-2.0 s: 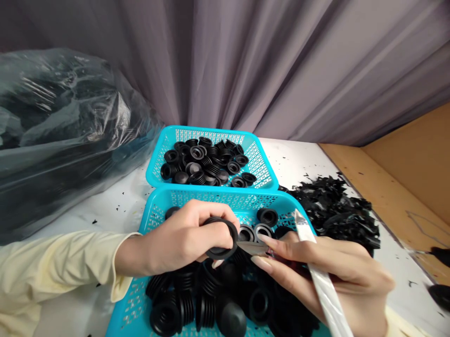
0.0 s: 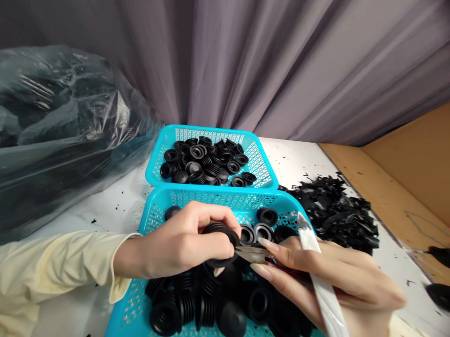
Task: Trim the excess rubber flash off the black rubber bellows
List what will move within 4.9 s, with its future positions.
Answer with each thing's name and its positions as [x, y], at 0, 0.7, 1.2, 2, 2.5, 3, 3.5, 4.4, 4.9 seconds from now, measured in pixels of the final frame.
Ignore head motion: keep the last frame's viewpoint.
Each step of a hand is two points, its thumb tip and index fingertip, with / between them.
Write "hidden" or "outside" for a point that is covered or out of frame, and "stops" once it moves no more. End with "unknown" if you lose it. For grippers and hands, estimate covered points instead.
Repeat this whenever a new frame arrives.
pink thread snips: [273, 257] [271, 264] [267, 259] [287, 257] [277, 256] stops
long white-wrapped craft knife: [323, 285] [319, 286] [312, 281] [337, 280] [328, 283] stops
right hand: [260, 259]/[261, 251] [258, 263]/[257, 257] [251, 267]/[258, 267] [266, 259]/[270, 256] [262, 257]/[267, 254] [263, 257]/[266, 252] [260, 258]/[260, 251] [264, 259]/[266, 252] [262, 259]/[264, 249]

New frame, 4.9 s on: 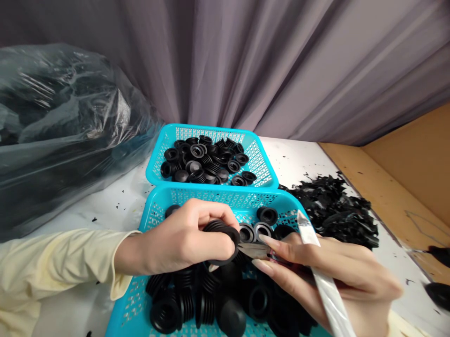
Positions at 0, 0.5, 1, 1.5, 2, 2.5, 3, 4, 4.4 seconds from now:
right hand: [262, 256]/[264, 246] [259, 255]/[261, 251] [256, 256]/[262, 258] [260, 256]/[262, 252] [257, 254]/[263, 254] [261, 254]/[262, 249] [258, 254]/[259, 248] [259, 251]/[265, 249] [259, 257]/[260, 251]

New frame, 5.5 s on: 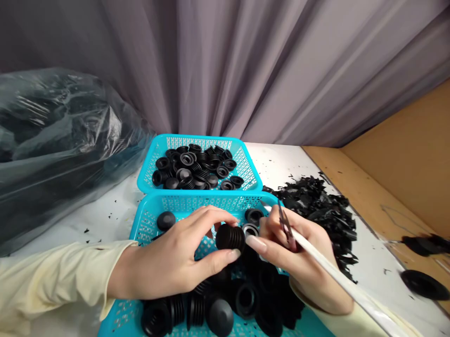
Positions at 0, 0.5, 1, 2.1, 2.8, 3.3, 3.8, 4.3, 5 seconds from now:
black rubber bellows: [230, 238] [236, 242] [235, 246] [229, 257] [233, 260] [230, 249] [229, 247] [233, 232] [235, 227]
pink thread snips: [289, 236] [287, 243] [291, 243] [282, 253] [286, 244] [286, 254] [281, 258] [285, 241] [289, 224]
long white-wrapped craft knife: [335, 274] [329, 281] [332, 278] [317, 278] [325, 274] [316, 278] [306, 278] [321, 275] [333, 264]
left hand: [231, 251]/[238, 229] [236, 259]/[241, 233] [236, 257]/[236, 236] [239, 275]/[213, 271] [242, 276]/[206, 276] [249, 275]/[211, 264] [249, 274]/[208, 265] [240, 248]/[211, 258] [238, 242]/[222, 232]
right hand: [244, 236]/[285, 248] [249, 239]/[286, 253] [248, 242]/[277, 258] [239, 249]/[283, 260] [244, 243]/[273, 258] [244, 261]/[284, 259] [239, 270]/[278, 263] [243, 243]/[283, 250] [249, 228]/[250, 230]

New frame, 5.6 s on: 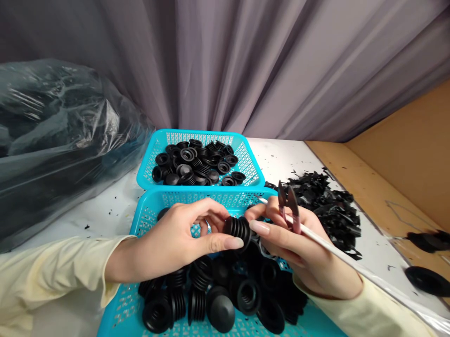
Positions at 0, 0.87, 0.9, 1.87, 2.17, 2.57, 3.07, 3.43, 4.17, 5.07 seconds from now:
black rubber bellows: [237, 232] [235, 233] [235, 233] [236, 236] [225, 188] hidden hidden hidden hidden hidden
black rubber bellows: hidden hidden hidden hidden hidden hidden hidden [147, 281] [212, 294] [212, 204]
pink thread snips: [291, 216] [291, 215] [291, 215] [291, 219] [289, 209] [272, 202] [246, 212] [220, 265] [243, 291] [243, 291]
long white-wrapped craft knife: [340, 255] [341, 250] [341, 250] [337, 249] [348, 253] [322, 234] [283, 231] [245, 290] hidden [275, 238]
left hand: [243, 243]/[231, 224] [238, 238]/[227, 225] [239, 239]/[228, 226] [236, 236]/[227, 233] [224, 198]/[219, 174] [145, 170]/[135, 200] unknown
right hand: [249, 220]/[258, 226] [251, 218]/[257, 233] [253, 217]/[259, 234] [252, 228]/[267, 235] [253, 210]/[261, 224] [245, 204]/[234, 201] [223, 233]/[215, 217] [211, 288]/[208, 272] unknown

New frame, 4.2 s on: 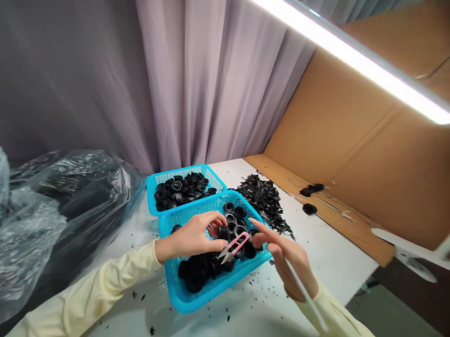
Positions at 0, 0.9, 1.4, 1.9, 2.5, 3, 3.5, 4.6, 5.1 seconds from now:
black rubber bellows: [223, 233] [210, 203] [213, 204] [213, 206] [215, 208] [217, 207] [217, 209] [213, 211] [211, 212]
long white-wrapped craft knife: [301, 286] [236, 203] [238, 206] [237, 203] [240, 206] [241, 205] [241, 205] [239, 207] [238, 209]
left hand: [227, 244]/[227, 231] [217, 214]/[212, 197] [215, 214]/[213, 200] [220, 214]/[223, 205] [219, 211]/[219, 204] [219, 211]/[218, 206] [216, 210]/[215, 210] [222, 215]/[209, 219] [218, 213]/[207, 220]
right hand: [269, 240]/[249, 221] [211, 207]/[211, 199] [217, 209]/[214, 196] [219, 209]/[215, 197] [223, 204]/[220, 205] [224, 202]/[222, 203] [223, 204]/[222, 204] [224, 209]/[222, 212] [223, 210]/[222, 214]

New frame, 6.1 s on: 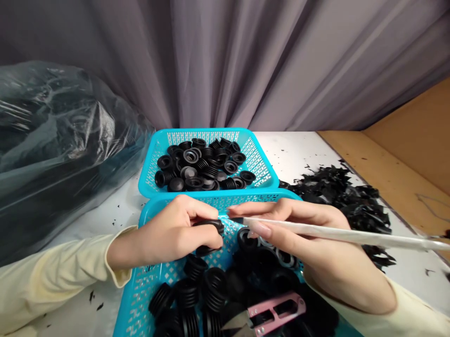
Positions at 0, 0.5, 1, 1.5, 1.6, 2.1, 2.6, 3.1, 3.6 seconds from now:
black rubber bellows: [209, 234] [209, 234] [210, 236] [216, 231] [216, 231] [215, 231] [216, 232] [217, 223] [219, 222]
long white-wrapped craft knife: [340, 235] [338, 237] [337, 244] [344, 242] [344, 242] [342, 248] [343, 252] [356, 247] [359, 247]
left hand: [224, 241]/[201, 246] [224, 239]/[201, 245] [224, 240]/[202, 245] [234, 236]/[204, 241] [235, 234]/[207, 242] [233, 236]/[210, 245] [234, 233]/[212, 244] [234, 226]/[212, 235] [233, 225]/[215, 234]
right hand: [248, 223]/[261, 239] [244, 225]/[276, 250] [243, 228]/[277, 253] [248, 223]/[285, 250] [249, 223]/[285, 251] [247, 227]/[282, 251] [246, 227]/[281, 252] [257, 220]/[292, 248] [261, 224]/[294, 254]

